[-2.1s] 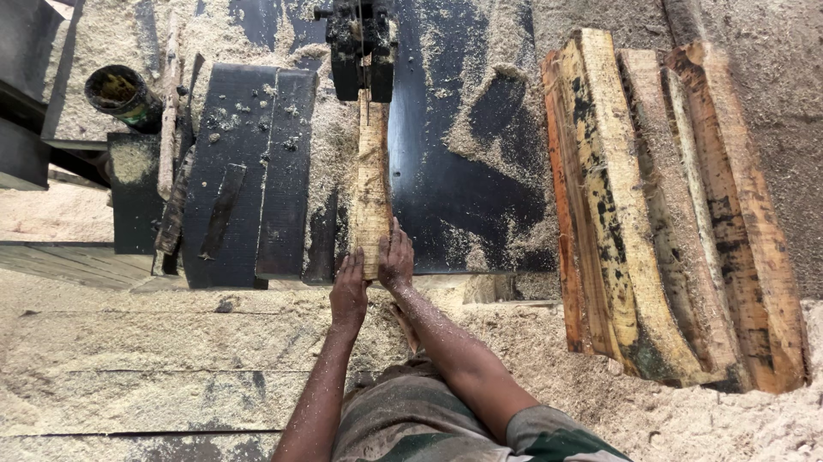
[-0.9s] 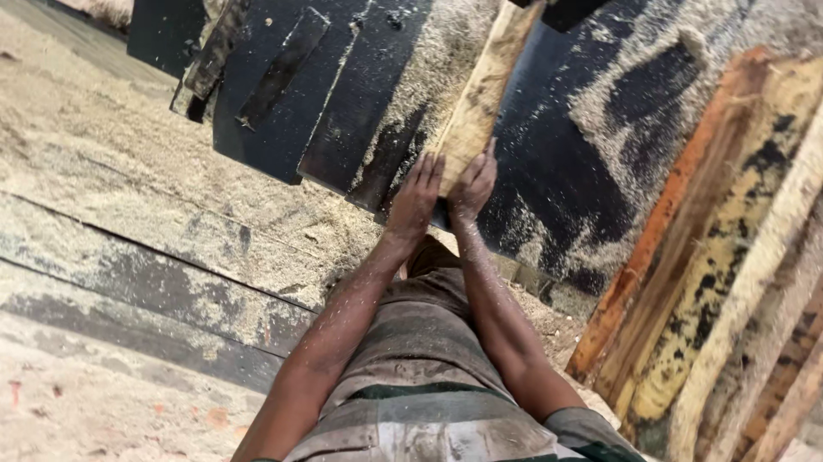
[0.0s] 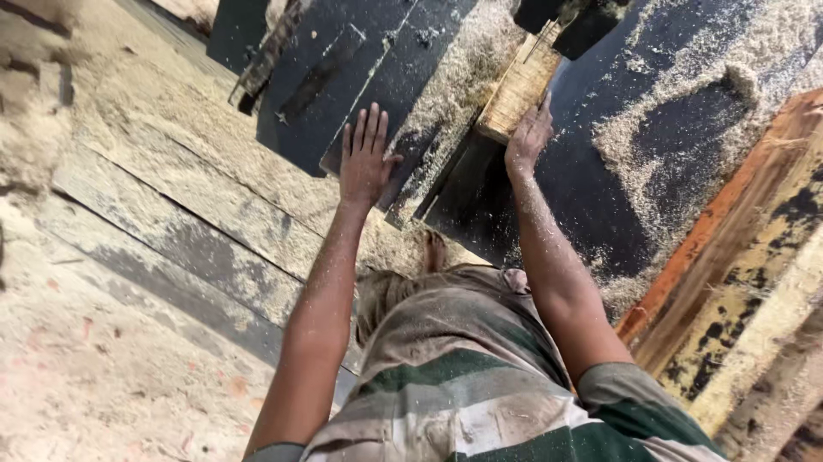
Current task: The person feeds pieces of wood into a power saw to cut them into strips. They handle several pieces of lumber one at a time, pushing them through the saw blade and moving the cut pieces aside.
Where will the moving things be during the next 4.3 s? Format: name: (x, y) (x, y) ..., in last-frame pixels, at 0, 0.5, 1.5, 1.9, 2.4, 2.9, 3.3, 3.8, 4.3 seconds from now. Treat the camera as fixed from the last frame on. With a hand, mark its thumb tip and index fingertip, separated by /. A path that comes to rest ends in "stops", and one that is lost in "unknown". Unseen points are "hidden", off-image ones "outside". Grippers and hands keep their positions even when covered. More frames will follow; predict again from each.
pale yellow wood plank: (527, 80) (534, 118) (569, 111) (602, 94) (648, 69) (529, 260) (444, 305) (434, 221) (470, 154)
left hand: (404, 162)/(384, 121) (398, 181)/(388, 146) (397, 189)/(390, 156) (414, 173)/(406, 138) (441, 166)/(429, 135) (464, 375)/(450, 346) (395, 416)/(390, 398) (380, 347)/(379, 326) (446, 257)/(424, 203)
right hand: (533, 115)/(548, 101) (541, 154)/(555, 139) (585, 115)/(592, 118) (592, 159)/(639, 149) (625, 201)/(657, 204) (496, 291)/(546, 272) (397, 378)/(441, 343) (390, 274)/(440, 266) (443, 169)/(486, 164)

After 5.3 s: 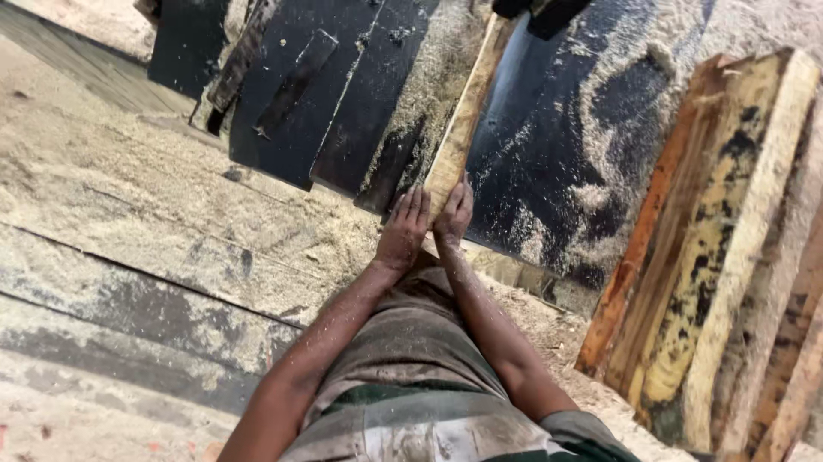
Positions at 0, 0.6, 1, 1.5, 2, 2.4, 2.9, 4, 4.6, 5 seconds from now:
pale yellow wood plank: (465, 115) (496, 80) (516, 83) (512, 134) (507, 191) (458, 266) (415, 225) (493, 120) (488, 132) (436, 110)
left hand: (420, 213)/(423, 184) (452, 136)/(464, 103) (361, 282)/(356, 261) (271, 390)/(258, 388) (401, 324)/(385, 301) (412, 389)/(401, 383) (373, 361)/(359, 355) (429, 231)/(435, 208) (451, 196)/(450, 175) (346, 241)/(349, 215)
right hand: (461, 179)/(463, 167) (510, 111)/(508, 109) (550, 63)/(550, 59) (472, 240)/(499, 222) (480, 221)/(524, 210) (412, 344)/(436, 319) (367, 302)/(388, 290) (474, 201)/(476, 184) (497, 170)/(495, 166) (444, 222)/(452, 202)

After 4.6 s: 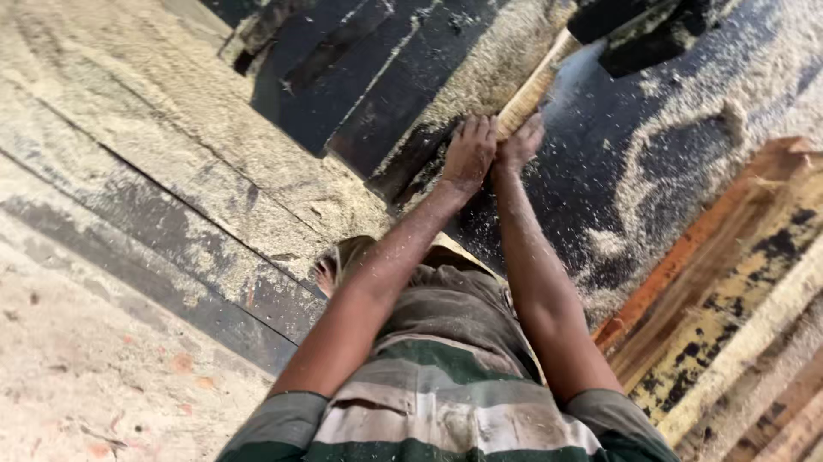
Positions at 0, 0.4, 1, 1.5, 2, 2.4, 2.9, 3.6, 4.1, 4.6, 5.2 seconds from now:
pale yellow wood plank: (540, 80) (490, 43) hidden hidden hidden hidden hidden hidden hidden hidden hidden
thin dark flat strip: (337, 45) (337, 45) outside (117, 38) (93, 163) outside (13, 47) (213, 56) (229, 57) (229, 39) (193, 59)
left hand: (487, 144)/(490, 121) (371, 175)/(377, 148) (273, 40)/(244, 15) (275, 133)/(245, 111) (234, 183)/(235, 171) (169, 162)/(180, 164) (90, 83)/(99, 78) (251, 85)/(240, 70) (257, 76)/(244, 61) (243, 71)/(231, 57) (179, 79)/(187, 81)
right hand: (539, 123)/(536, 119) (474, 171)/(487, 150) (464, 177)/(480, 165) (401, 296)/(432, 291) (316, 361)/(319, 357) (308, 348)/(309, 342) (302, 389)/(305, 382) (316, 403)/(313, 404) (320, 400)/(319, 400) (328, 400)/(328, 397) (349, 381)/(347, 377)

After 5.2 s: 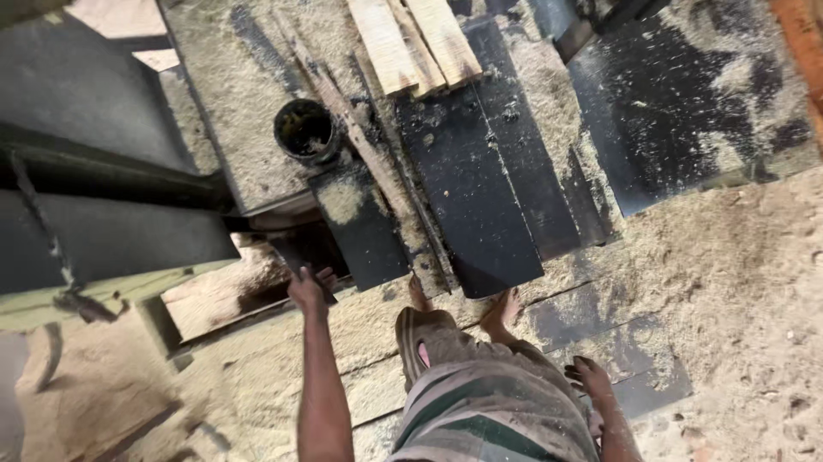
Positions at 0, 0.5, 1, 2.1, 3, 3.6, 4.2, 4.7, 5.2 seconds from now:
thin dark flat strip: (296, 261) (175, 87) hidden hidden hidden hidden hidden hidden hidden
curved yellow plank with black patches: outside outside outside outside outside outside outside (641, 234) (479, 225)
left hand: (299, 263)/(303, 259) (110, 60)/(160, 74) unknown
right hand: (571, 352)/(569, 350) (563, 339)/(559, 336) (551, 338)/(546, 337) (547, 347)/(541, 344) (576, 400)/(565, 395) (613, 408)/(603, 404) (635, 369)/(624, 365) (683, 351)/(672, 346) (669, 325)/(664, 323)

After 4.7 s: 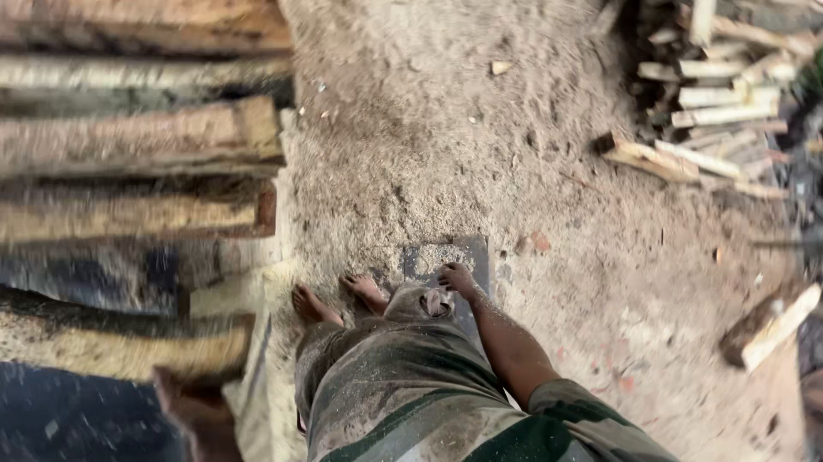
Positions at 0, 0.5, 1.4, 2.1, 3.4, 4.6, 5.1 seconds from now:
curved yellow plank with black patches: (96, 339) (80, 413) (156, 354) (13, 292) outside hidden hidden
left hand: (149, 365)/(179, 353) (246, 419)/(265, 413) (307, 376)/(315, 372) (197, 341)/(213, 337) (90, 317)/(34, 326) outside outside
right hand: (436, 263)/(436, 263) (402, 262)/(407, 259) (236, 340)/(241, 331) (138, 292)/(151, 275) (51, 296)/(55, 265) outside (133, 207)/(116, 164)

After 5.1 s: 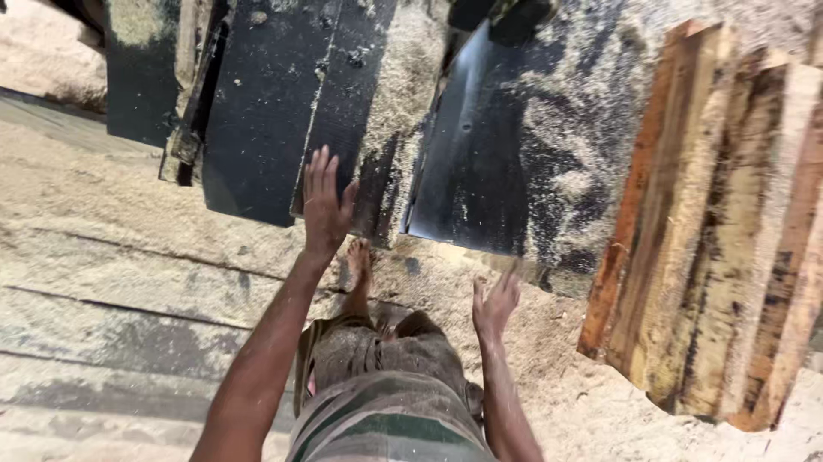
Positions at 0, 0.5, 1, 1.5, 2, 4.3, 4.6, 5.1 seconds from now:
curved yellow plank with black patches: hidden (513, 177) (421, 281) (364, 289) (390, 212) hidden (442, 121) (439, 198)
left hand: (359, 184)/(337, 156) (419, 359)/(412, 338) (397, 394)/(390, 372) (339, 400)/(333, 381) (396, 317)/(358, 253) (327, 169)/(305, 147) (340, 206)/(323, 187) (422, 301)/(417, 292)
right hand: (484, 275)/(523, 262) (522, 239)/(550, 220) (379, 361)/(424, 319) (324, 358)/(375, 318) (373, 245)/(399, 223) (412, 244)/(409, 209) (447, 347)/(452, 334) (459, 302)/(469, 282)

